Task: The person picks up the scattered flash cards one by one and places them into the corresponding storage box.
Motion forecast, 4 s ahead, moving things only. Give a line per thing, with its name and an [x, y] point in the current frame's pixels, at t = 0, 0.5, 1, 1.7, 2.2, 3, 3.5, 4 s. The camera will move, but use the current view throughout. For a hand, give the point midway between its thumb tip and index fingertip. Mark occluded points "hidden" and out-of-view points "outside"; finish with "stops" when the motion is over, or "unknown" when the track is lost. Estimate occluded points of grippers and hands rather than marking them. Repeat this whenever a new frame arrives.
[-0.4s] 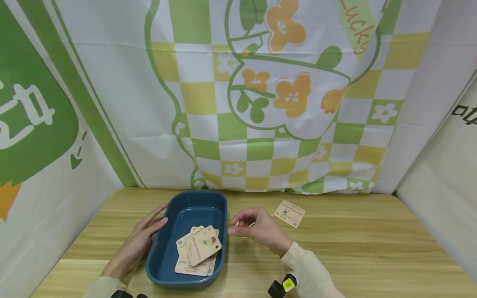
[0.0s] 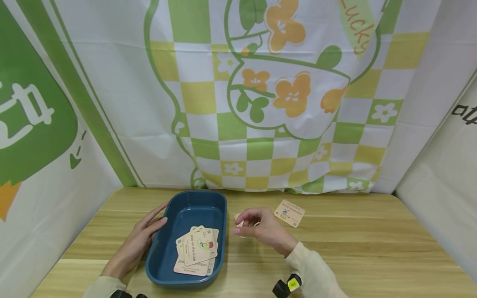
beige flash card with reading picture: [289, 213] [289, 213] [289, 213] [289, 213] [290, 216] [290, 220] [291, 221] [286, 227]
right hand: [229, 226] [257, 218] [284, 211] [288, 215] [290, 219] [292, 221] [295, 218] [292, 223]

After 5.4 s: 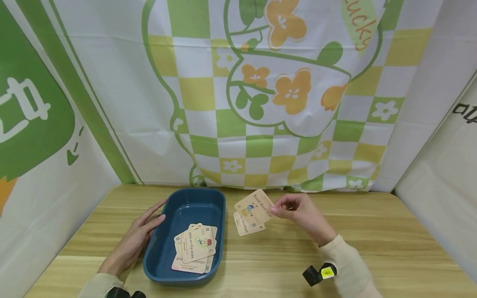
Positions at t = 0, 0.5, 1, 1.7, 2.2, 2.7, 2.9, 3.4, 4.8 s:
beige flash card with reading picture: [255, 209] [241, 215] [222, 214] [212, 221] [199, 246] stops
right hand: [265, 209] [251, 215] [233, 214] [222, 220] [220, 219] [239, 216] [242, 219] [243, 225] [246, 225]

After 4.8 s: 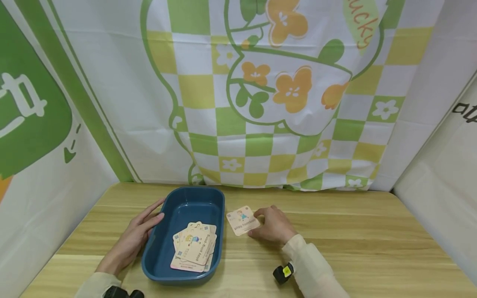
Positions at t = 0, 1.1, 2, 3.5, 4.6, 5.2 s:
beige flash card with football picture: [243, 220] [241, 218] [244, 224] [248, 205] [211, 222] [199, 247]
right hand: [245, 224] [243, 222] [247, 227] [257, 209] [224, 221] [225, 219]

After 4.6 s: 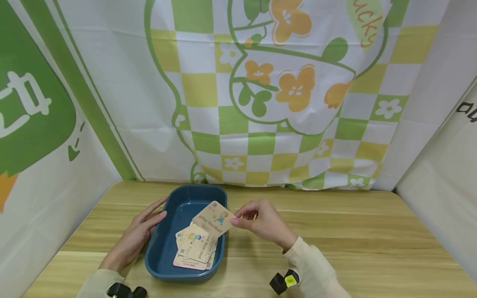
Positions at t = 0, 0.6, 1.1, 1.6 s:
beige flash card with football picture: [214, 220] [202, 245] stops

